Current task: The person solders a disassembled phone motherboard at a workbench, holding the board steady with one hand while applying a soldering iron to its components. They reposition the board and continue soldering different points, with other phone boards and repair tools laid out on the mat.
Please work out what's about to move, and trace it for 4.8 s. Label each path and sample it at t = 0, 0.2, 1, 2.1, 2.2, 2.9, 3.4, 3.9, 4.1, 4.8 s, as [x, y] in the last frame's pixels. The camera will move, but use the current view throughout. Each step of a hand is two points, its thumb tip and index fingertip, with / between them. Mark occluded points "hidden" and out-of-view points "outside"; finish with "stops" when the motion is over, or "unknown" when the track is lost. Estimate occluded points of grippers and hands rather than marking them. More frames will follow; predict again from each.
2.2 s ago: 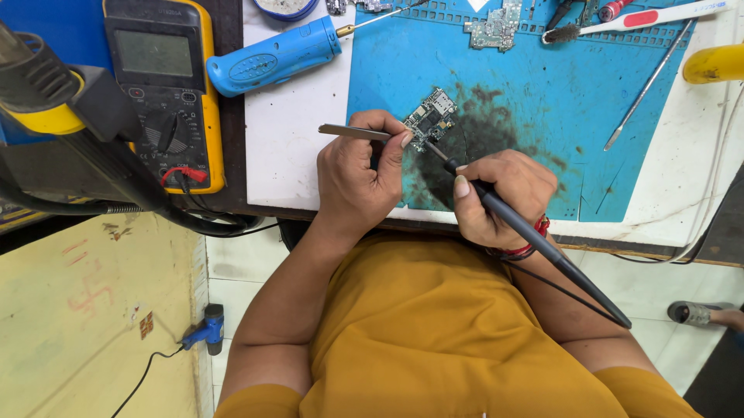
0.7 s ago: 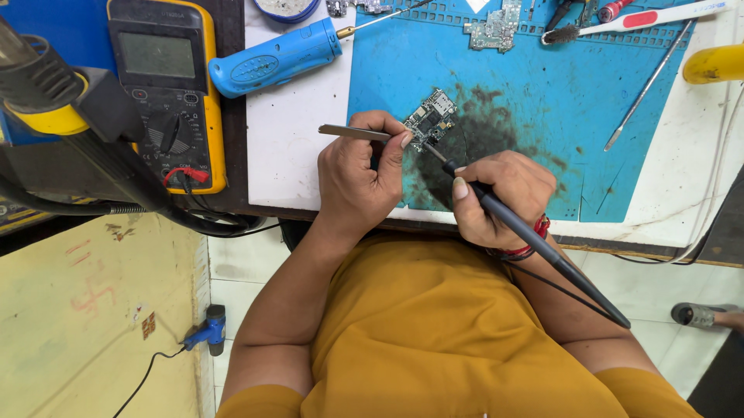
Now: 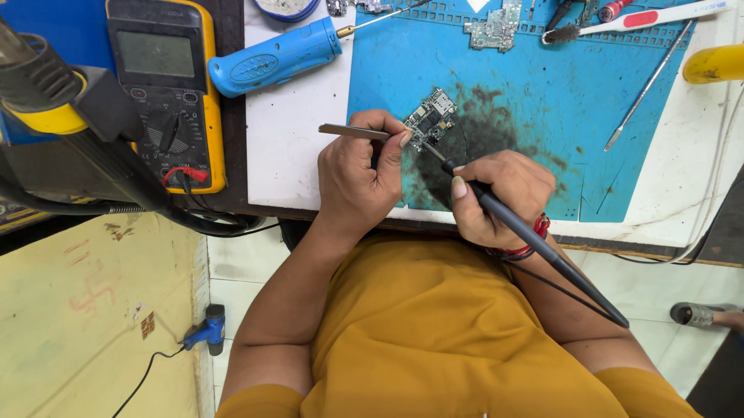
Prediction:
dark gray corded soldering iron: [511, 218] [511, 219] [513, 221] [512, 218] [514, 220] [513, 219] [514, 219] [514, 218] [513, 218] [486, 198]
metal tweezers: [367, 134] [368, 133] [369, 134] [367, 133] [369, 133] [368, 134] [368, 133] [368, 134] [367, 133] [336, 122]
left hand: [406, 130]/[397, 130] [406, 130]/[397, 130] [406, 130]/[398, 130] [407, 130]/[397, 130] [407, 130]/[396, 130] [407, 131]/[397, 131] [408, 131]/[397, 131] [407, 130]/[398, 130] [406, 130]/[397, 130] [384, 116]/[372, 110]
right hand: [460, 173]/[467, 172] [459, 174]/[466, 173] [458, 174]/[466, 173] [460, 173]/[468, 172] [460, 173]/[468, 172] [460, 173]/[468, 172] [461, 173]/[469, 172] [463, 173]/[470, 172] [461, 173]/[468, 172] [458, 149]/[457, 137]

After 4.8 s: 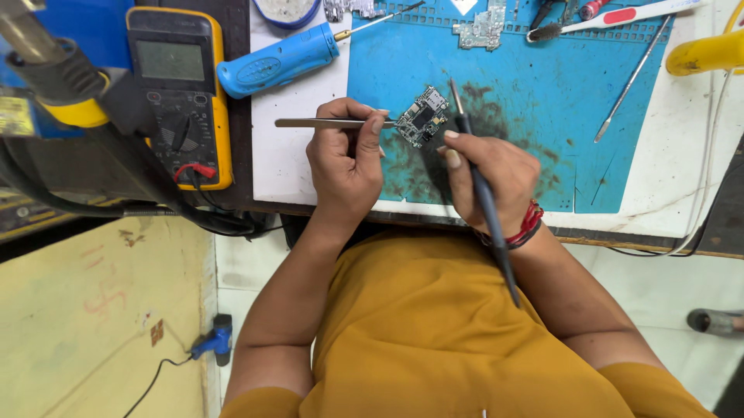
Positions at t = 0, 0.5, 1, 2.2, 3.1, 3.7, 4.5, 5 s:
small phone motherboard: [422, 116] [411, 122] [418, 127] [426, 130] stops
dark gray corded soldering iron: [482, 193] [452, 160] [454, 153] [515, 201] stops
metal tweezers: [337, 123] [354, 122] [334, 115] [383, 137] stops
left hand: [382, 117]/[371, 112] [392, 124]/[383, 120] [373, 111]/[363, 103] [418, 127]/[412, 122] stops
right hand: [454, 147]/[452, 134] [425, 147]/[437, 106] [435, 142]/[431, 102] [466, 158]/[477, 154] stops

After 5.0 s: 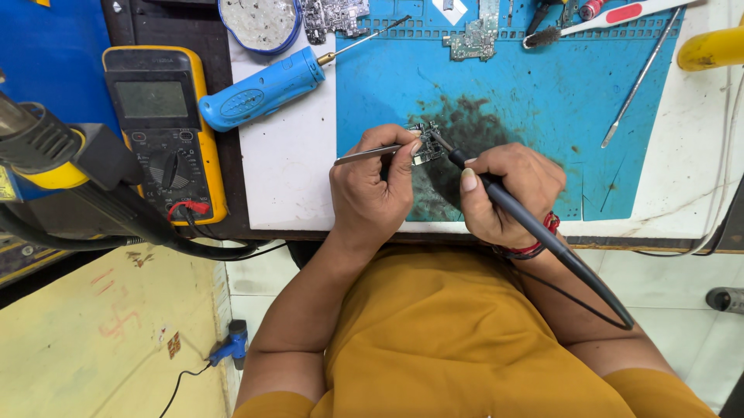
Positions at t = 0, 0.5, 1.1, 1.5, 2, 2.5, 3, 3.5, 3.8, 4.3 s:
dark gray corded soldering iron: [520, 212] [517, 213] [516, 213] [517, 213] [516, 212] [516, 214] [515, 213] [515, 208] [495, 195] [483, 174]
metal tweezers: [378, 151] [378, 152] [377, 151] [378, 152] [378, 152] [377, 152] [377, 152] [377, 150] [356, 155] [352, 152]
left hand: [413, 139]/[407, 135] [414, 139]/[408, 135] [412, 139]/[408, 135] [412, 139]/[408, 135] [412, 140]/[408, 136] [413, 140]/[407, 135] [412, 139]/[407, 135] [411, 138]/[407, 135] [403, 140]/[391, 133] [398, 139]/[387, 131]
right hand: [467, 167]/[479, 166] [468, 167]/[479, 166] [465, 168]/[477, 166] [466, 168]/[477, 166] [464, 168]/[476, 168] [465, 168]/[476, 167] [463, 168]/[474, 168] [462, 167]/[474, 166] [465, 152]/[465, 136] [456, 150]/[480, 121]

